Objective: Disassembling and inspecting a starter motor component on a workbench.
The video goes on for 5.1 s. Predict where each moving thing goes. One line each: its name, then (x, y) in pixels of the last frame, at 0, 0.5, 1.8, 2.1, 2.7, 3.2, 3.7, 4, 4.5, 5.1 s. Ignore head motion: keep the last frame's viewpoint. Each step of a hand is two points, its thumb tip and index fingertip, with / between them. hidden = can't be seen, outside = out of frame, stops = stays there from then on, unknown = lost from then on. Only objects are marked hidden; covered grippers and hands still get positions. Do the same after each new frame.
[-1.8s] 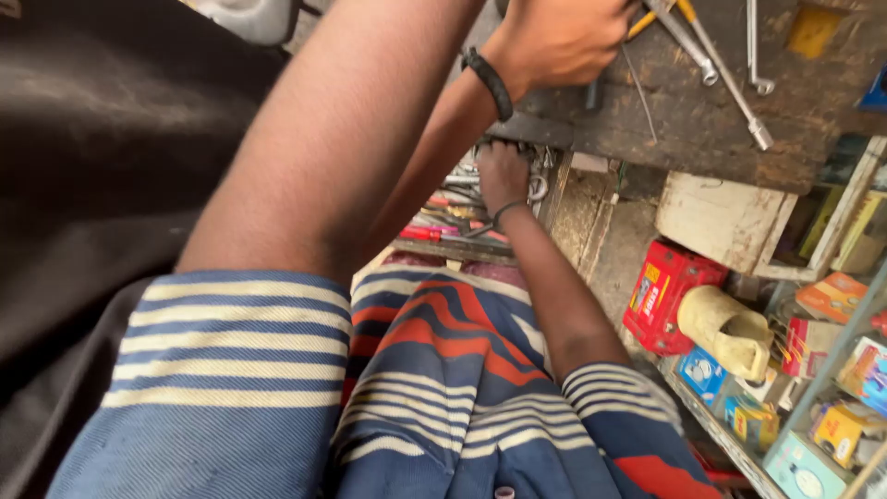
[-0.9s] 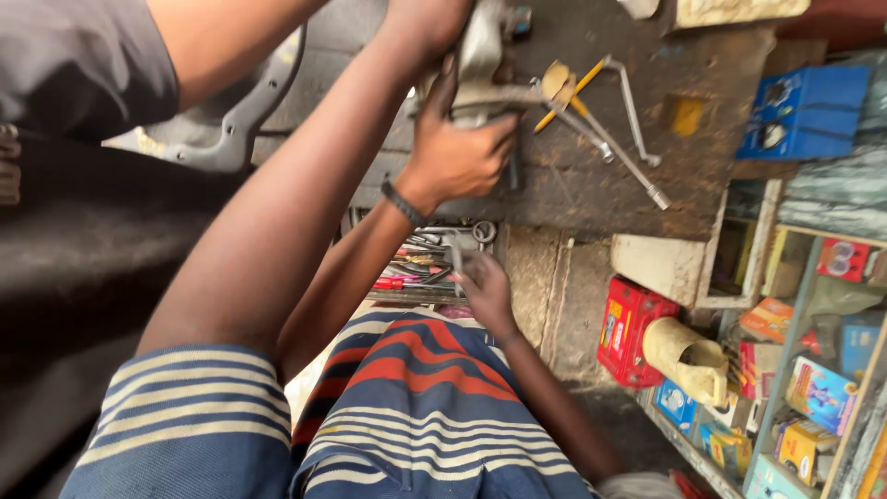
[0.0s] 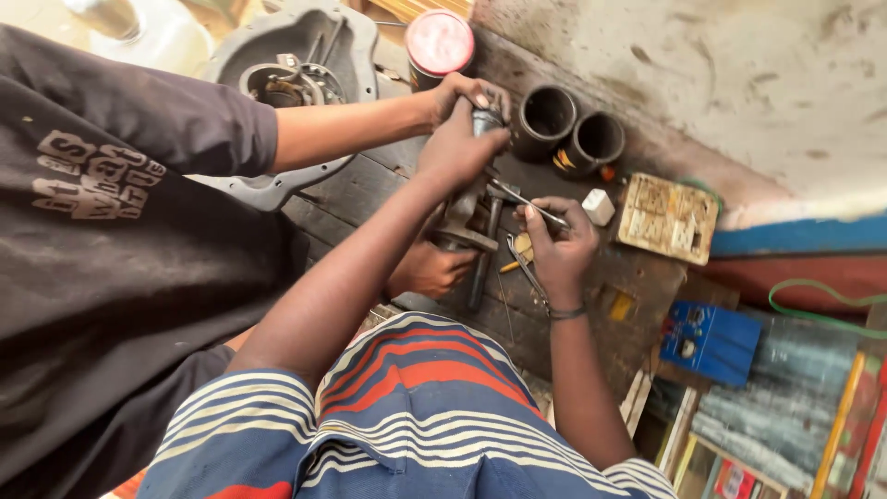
silver open-end wrench: (529, 205) (526, 199) (508, 201) (511, 197) (505, 191) (504, 192) (507, 201) (499, 200) (499, 195) (497, 190)
left hand: (504, 137)/(478, 107) (508, 157)/(482, 109) (503, 156)/(471, 107) (505, 158)/(469, 108) (497, 156)/(468, 112) stops
right hand: (531, 209)/(536, 205) (528, 203)/(532, 192) (499, 201)/(508, 207) (506, 198)/(513, 198) (506, 196)/(506, 191) (517, 206)/(507, 192) (501, 202)/(505, 202) (498, 203)/(498, 202) (488, 196)/(496, 202) (490, 188)/(496, 195)

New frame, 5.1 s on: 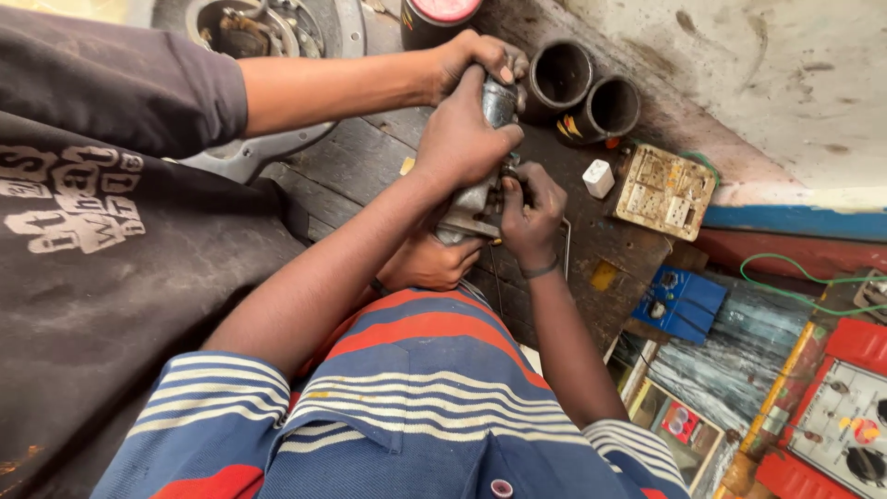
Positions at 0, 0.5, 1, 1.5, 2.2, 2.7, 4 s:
silver open-end wrench: (516, 175) (516, 170) (513, 170) (512, 170) (512, 171) (536, 195) (516, 246)
grey metal starter motor: (477, 166) (478, 163) (479, 164) (481, 166) (480, 168) (482, 168) (435, 184)
left hand: (515, 131)/(489, 82) (514, 129)/(487, 81) (513, 130)/(486, 82) (512, 129)/(486, 81) (512, 128)/(484, 81) (513, 138)/(490, 79) (438, 122)/(451, 157)
right hand: (508, 173)/(514, 180) (504, 172)/(509, 174) (510, 178)/(512, 174) (511, 180)/(510, 172) (512, 182)/(507, 160) (532, 197)/(529, 200) (513, 251)/(510, 236)

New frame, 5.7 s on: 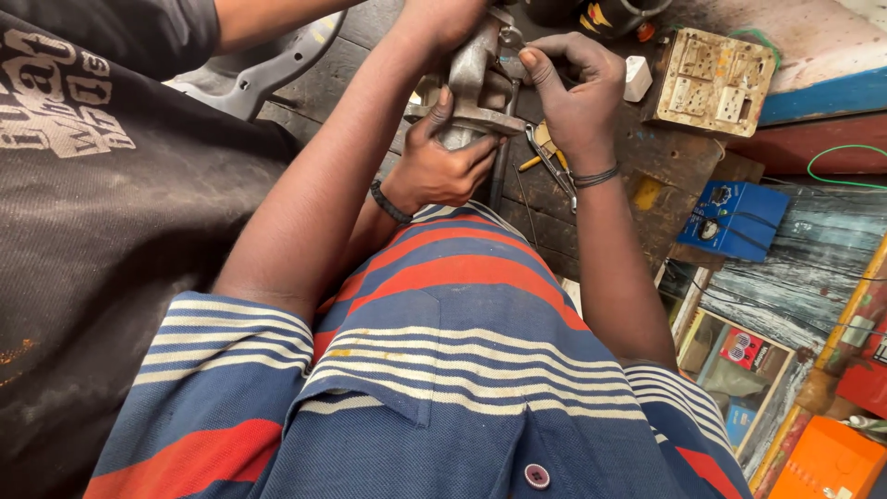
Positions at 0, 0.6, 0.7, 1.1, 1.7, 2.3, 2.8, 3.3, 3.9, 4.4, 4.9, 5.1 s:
silver open-end wrench: (529, 58) (523, 62) (539, 64) (543, 51) (544, 49) (559, 45) (580, 40) (574, 39) (585, 68) (593, 88) (571, 98) (553, 115)
grey metal starter motor: (468, 67) (463, 66) (461, 66) (460, 68) (462, 71) (468, 62) (477, 53) (480, 53) (492, 49) (486, 69) (472, 72) (472, 74)
left hand: outside/(490, 13) (498, 5)/(499, 5) (498, 4)/(498, 6) (495, 12)/(495, 6) (498, 20)/(496, 14) (506, 7)/outside (520, 2)/outside outside (539, 6)/outside outside outside (524, 1)/outside
right hand: (520, 52)/(527, 54) (518, 62)/(525, 60) (526, 61)/(533, 53) (527, 62)/(543, 52) (524, 56)/(544, 41) outside/(596, 55) outside/(623, 60) outside/(626, 55) outside/(623, 49) (689, 28)/(651, 79) (595, 114)/(586, 110) (557, 126)/(562, 119)

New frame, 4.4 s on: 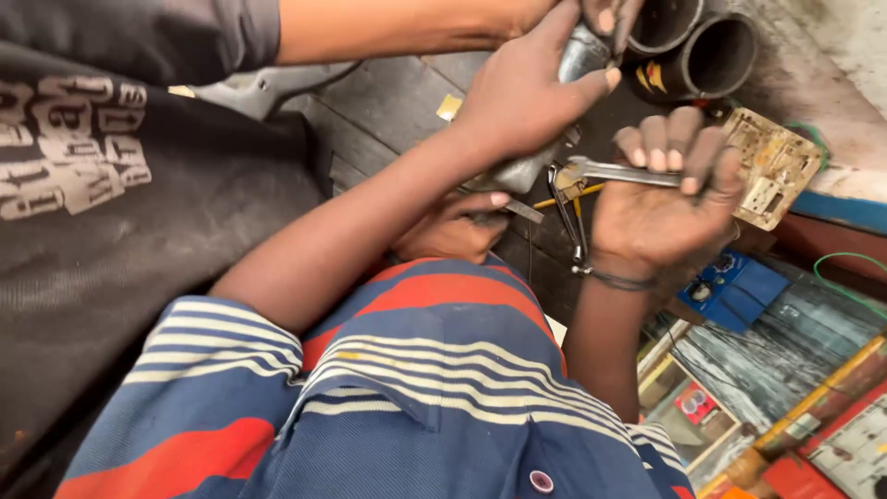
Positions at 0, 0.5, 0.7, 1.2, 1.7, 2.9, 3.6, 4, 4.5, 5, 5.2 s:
silver open-end wrench: (635, 175) (610, 174) (588, 187) (568, 184) (598, 192) (588, 187) (576, 176) (591, 185) (598, 179) (607, 185) (597, 180)
grey metal starter motor: (535, 128) (520, 127) (518, 127) (516, 132) (516, 133) (523, 134) (518, 138) stops
left hand: (607, 75)/(583, 21) (595, 73)/(579, 28) (592, 76)/(575, 28) (587, 81)/(571, 18) (584, 82)/(566, 22) (588, 91)/(572, 17) (583, 91)/(566, 22) stops
right hand: (744, 147)/(695, 186) (629, 198)/(621, 188) (590, 199)/(595, 192) (568, 187)/(571, 183) (609, 199)/(617, 193) (598, 191)/(607, 188) (579, 183)/(585, 179) (598, 194)/(606, 189) (612, 184)/(613, 194) (615, 191)/(624, 186) (607, 185)/(617, 182)

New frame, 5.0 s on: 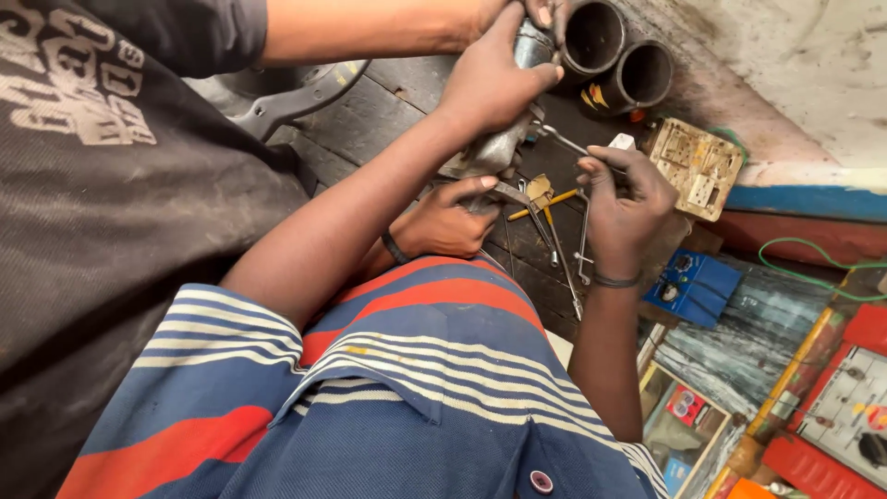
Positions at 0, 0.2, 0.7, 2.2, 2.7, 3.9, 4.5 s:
silver open-end wrench: (581, 150) (572, 147) (571, 141) (591, 146) (554, 150) (548, 160) (557, 156)
right hand: (588, 154)/(596, 148) (581, 151)/(590, 146) (575, 148)/(586, 142) (609, 145)/(589, 140) (568, 151)/(555, 142) (572, 132)/(567, 130) (581, 147)/(570, 146)

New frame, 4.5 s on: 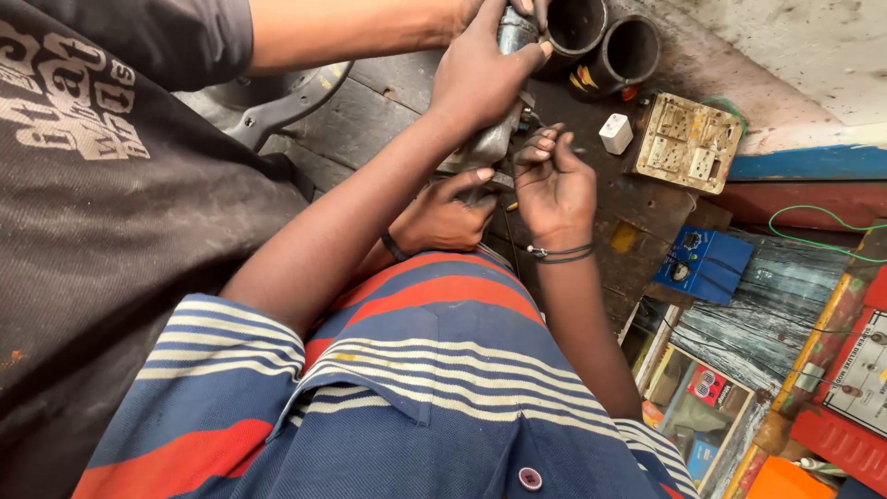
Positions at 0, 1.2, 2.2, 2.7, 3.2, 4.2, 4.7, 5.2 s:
silver open-end wrench: (546, 141) (594, 133) (590, 134) (543, 137) (546, 128) (579, 127) (571, 131) (578, 121)
left hand: (540, 49)/outside (542, 49)/(513, 3) (537, 42)/outside (535, 53)/(530, 20) (534, 41)/(534, 13) stops
right hand: (569, 131)/(558, 130) (604, 129)/(585, 125) (593, 132)/(585, 122) (563, 132)/(553, 130) (562, 120)/(560, 121) (594, 124)/(579, 121) (583, 125)/(567, 122) (591, 115)/(570, 114)

